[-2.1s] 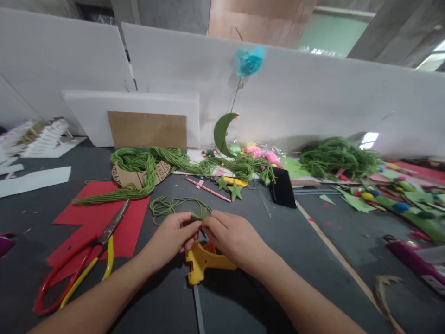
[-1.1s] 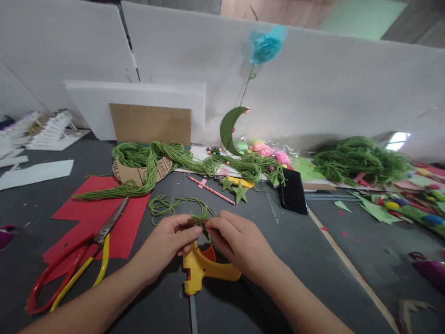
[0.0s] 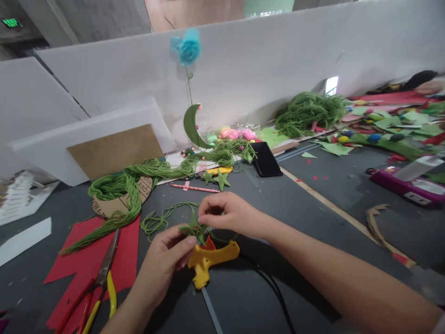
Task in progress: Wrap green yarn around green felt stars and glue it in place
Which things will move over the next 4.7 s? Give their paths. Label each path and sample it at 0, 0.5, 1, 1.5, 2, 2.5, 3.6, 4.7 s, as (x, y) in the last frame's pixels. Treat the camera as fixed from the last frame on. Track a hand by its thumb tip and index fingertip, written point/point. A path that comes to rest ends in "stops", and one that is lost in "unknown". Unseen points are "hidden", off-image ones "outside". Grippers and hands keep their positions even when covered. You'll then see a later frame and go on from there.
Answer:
green yarn-wrapped star: (195, 230) (193, 229) (184, 218) (173, 239) (175, 231) (189, 221) (194, 227) (187, 226)
loose strand of green yarn: (165, 216) (162, 215) (157, 216) (162, 211) (166, 205) (161, 212) (158, 216) (158, 215)
left hand: (198, 236)/(198, 238) (195, 235)/(197, 232) (184, 220)/(186, 225) (186, 234)/(183, 232) (188, 233)/(175, 216) (190, 232)/(191, 220) (192, 229)/(196, 231) (186, 222)/(186, 229)
right hand: (200, 220)/(203, 223) (197, 222)/(202, 223) (194, 221)/(190, 223) (198, 252)/(186, 239) (199, 249)/(187, 238) (194, 235)/(193, 240) (198, 223)/(201, 230) (198, 223)/(201, 226)

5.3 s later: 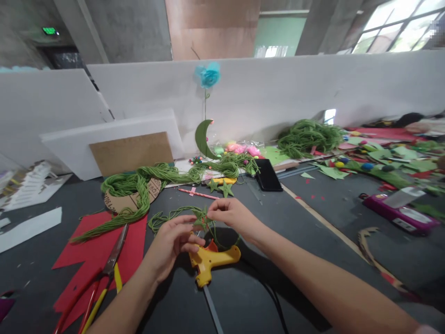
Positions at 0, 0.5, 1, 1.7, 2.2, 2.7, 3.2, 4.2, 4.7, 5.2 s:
green yarn-wrapped star: (201, 220) (199, 226) (200, 226) (197, 229) (193, 219) (198, 230) (202, 239) (204, 231) (202, 226) (200, 220)
left hand: (197, 226)/(196, 219) (200, 221)/(199, 225) (202, 226)/(197, 223) (192, 218)/(201, 228) (197, 221)/(198, 238) (198, 231)/(194, 247) (200, 238)/(194, 250) (203, 234)/(202, 231) (204, 233)/(202, 228) (202, 227)/(205, 230)
right hand: (206, 215)/(209, 218) (208, 222)/(208, 225) (205, 224)/(206, 227) (211, 217)/(211, 222) (203, 234)/(202, 231) (206, 228)/(207, 231) (208, 228)/(208, 230) (207, 227)/(211, 229) (207, 222)/(211, 224) (205, 219)/(208, 223)

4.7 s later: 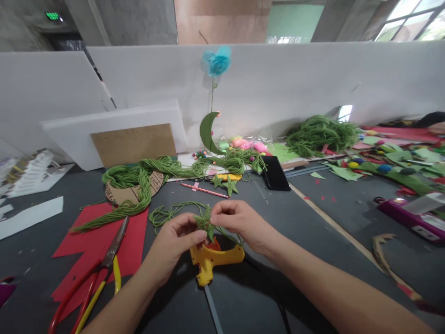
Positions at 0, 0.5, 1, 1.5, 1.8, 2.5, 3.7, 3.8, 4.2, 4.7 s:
green yarn-wrapped star: (206, 225) (203, 218) (205, 213) (200, 215) (201, 224) (203, 226) (207, 246) (207, 242) (204, 228) (205, 230)
left hand: (207, 232)/(206, 226) (205, 225)/(209, 228) (210, 233)/(207, 228) (202, 221)/(209, 218) (204, 227)/(206, 233) (201, 231)/(202, 239) (203, 243)/(207, 252) (204, 236)/(205, 246) (205, 227)/(204, 226) (204, 227)/(205, 230)
right hand: (211, 220)/(216, 223) (209, 217)/(212, 221) (214, 210)/(215, 215) (207, 229)/(204, 224) (208, 226)/(213, 231) (215, 218)/(212, 221) (212, 233)/(214, 239) (212, 230)/(214, 236) (211, 221)/(212, 227) (210, 230)/(212, 232)

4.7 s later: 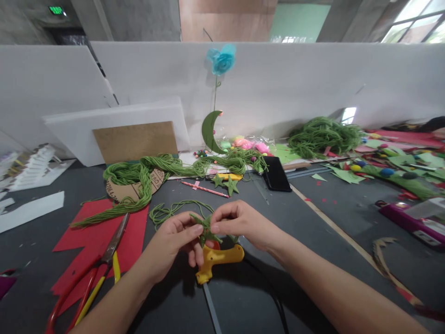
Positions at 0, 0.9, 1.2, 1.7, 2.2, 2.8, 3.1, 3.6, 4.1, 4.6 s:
green yarn-wrapped star: (206, 228) (199, 216) (202, 221) (209, 241) (209, 239) (208, 240) (208, 240) (201, 217) (201, 223) (207, 234)
left hand: (205, 226)/(206, 229) (204, 220)/(208, 218) (207, 223)/(210, 226) (213, 237)/(215, 245) (217, 242)/(215, 246) (214, 244)/(212, 249) (214, 247)/(212, 248) (201, 218)/(211, 223) (207, 225)/(213, 231) (209, 234)/(216, 243)
right hand: (211, 229)/(213, 231) (209, 229)/(210, 231) (209, 227)/(215, 231) (213, 225)/(209, 226) (216, 226)/(215, 232) (217, 236)/(218, 241) (217, 238)/(219, 241) (210, 229)/(214, 233) (211, 228)/(210, 231) (214, 225)/(210, 224)

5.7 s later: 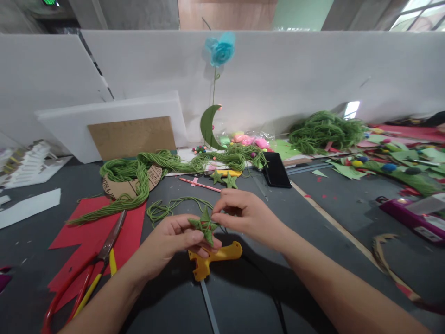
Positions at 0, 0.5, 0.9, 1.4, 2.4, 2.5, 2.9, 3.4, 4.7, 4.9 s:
green yarn-wrapped star: (205, 225) (206, 230) (205, 228) (202, 217) (199, 215) (201, 216) (201, 219) (193, 229) (193, 220) (194, 221)
loose strand of green yarn: (171, 206) (171, 206) (172, 205) (172, 206) (165, 208) stops
left hand: (206, 234)/(213, 229) (207, 238)/(212, 238) (207, 236)/(211, 236) (207, 224)/(205, 222) (202, 220)/(194, 218) (201, 220)/(193, 220) (190, 211)/(202, 227) (196, 217)/(197, 229) (203, 222)/(198, 233) (204, 231)/(204, 232)
right hand: (214, 216)/(216, 221) (214, 229)/(214, 228) (215, 226)/(215, 231) (211, 214)/(215, 219) (205, 213)/(213, 218) (206, 213)/(214, 219) (216, 230)/(209, 226) (208, 232)/(202, 229) (204, 224)/(202, 229) (207, 220)/(204, 225)

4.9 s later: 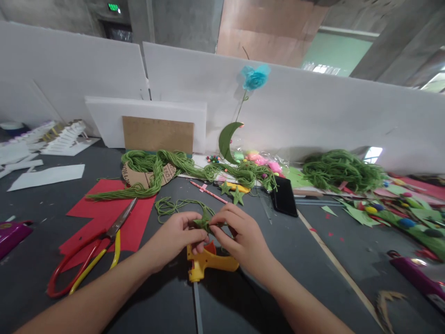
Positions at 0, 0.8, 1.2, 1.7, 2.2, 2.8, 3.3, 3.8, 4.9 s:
green yarn-wrapped star: (203, 223) (206, 227) (209, 230) (208, 226) (208, 227) (194, 211) (182, 210) (164, 216) hidden
loose strand of green yarn: (177, 205) (178, 205) (179, 206) (180, 206) (183, 207) (205, 211) (210, 213) (193, 214) (181, 210)
yellow hot glue gun: (204, 261) (204, 261) (204, 261) (204, 261) (204, 261) (204, 261) (204, 261) (204, 261) (198, 240)
left hand: (210, 234)/(210, 235) (211, 242)/(211, 240) (211, 241)/(213, 240) (213, 235)/(211, 238) (212, 234)/(210, 238) (200, 217)/(198, 220) (186, 218)/(177, 224) (174, 224)/(160, 233) (192, 267)/(190, 269)
right hand: (214, 225)/(211, 229) (215, 229)/(217, 231) (218, 226)/(220, 229) (219, 223)/(222, 227) (218, 225)/(220, 228) (231, 211)/(230, 210) (250, 197)/(246, 196) (231, 223)/(223, 216) (199, 252)/(204, 245)

